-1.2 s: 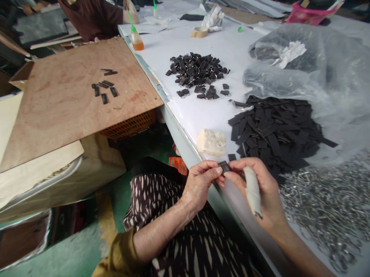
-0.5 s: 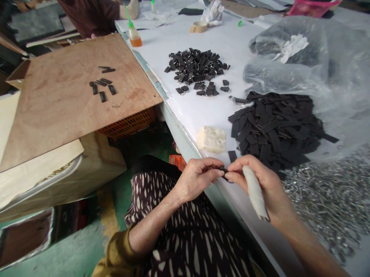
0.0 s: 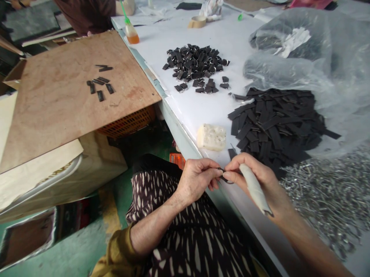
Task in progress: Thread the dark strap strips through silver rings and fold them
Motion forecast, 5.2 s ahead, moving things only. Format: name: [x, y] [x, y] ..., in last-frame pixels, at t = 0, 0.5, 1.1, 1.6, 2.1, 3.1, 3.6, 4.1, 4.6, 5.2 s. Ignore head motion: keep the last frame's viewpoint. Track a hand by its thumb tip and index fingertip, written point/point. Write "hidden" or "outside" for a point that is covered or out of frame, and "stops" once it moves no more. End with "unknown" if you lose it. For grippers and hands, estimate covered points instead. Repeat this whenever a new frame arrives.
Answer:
dark strap strip with silver ring: [224, 175] [220, 177] [218, 169] [224, 174] [226, 176] [224, 171] [220, 170] [218, 168] [220, 172] [223, 175]
white tape-wrapped hand tool: [254, 189] [232, 201] [245, 188] [261, 185] [266, 176] [261, 184] [239, 201] [238, 192] [238, 198] [244, 185]
left hand: [222, 171]/[222, 176] [222, 171]/[221, 175] [218, 164]/[219, 170] [222, 166]/[224, 174] [220, 167]/[224, 173] [225, 174]/[226, 171] [223, 174]/[222, 165] [220, 173]/[219, 162] [225, 176]/[221, 165] [224, 173]/[221, 167]
right hand: [226, 173]/[231, 175] [226, 178]/[226, 185] [223, 172]/[227, 173] [226, 171]/[234, 171] [229, 171]/[239, 168] [227, 170]/[236, 171] [227, 178]/[227, 181] [223, 174]/[225, 176] [224, 178]/[223, 177] [224, 169]/[229, 171]

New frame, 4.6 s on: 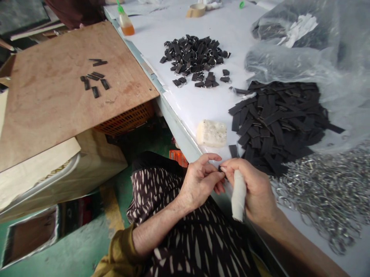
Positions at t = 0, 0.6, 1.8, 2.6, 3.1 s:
dark strap strip with silver ring: [220, 169] [224, 173] [227, 178] stops
white tape-wrapped hand tool: [239, 195] [246, 183] [254, 190] [252, 185] [250, 184]
left hand: [226, 173]/[222, 162] [225, 171]/[221, 164] [225, 174]/[223, 179] stops
right hand: [225, 175]/[224, 175] [224, 166]/[230, 168] [225, 171]/[236, 173] [225, 169]/[234, 172] [224, 169]/[233, 172]

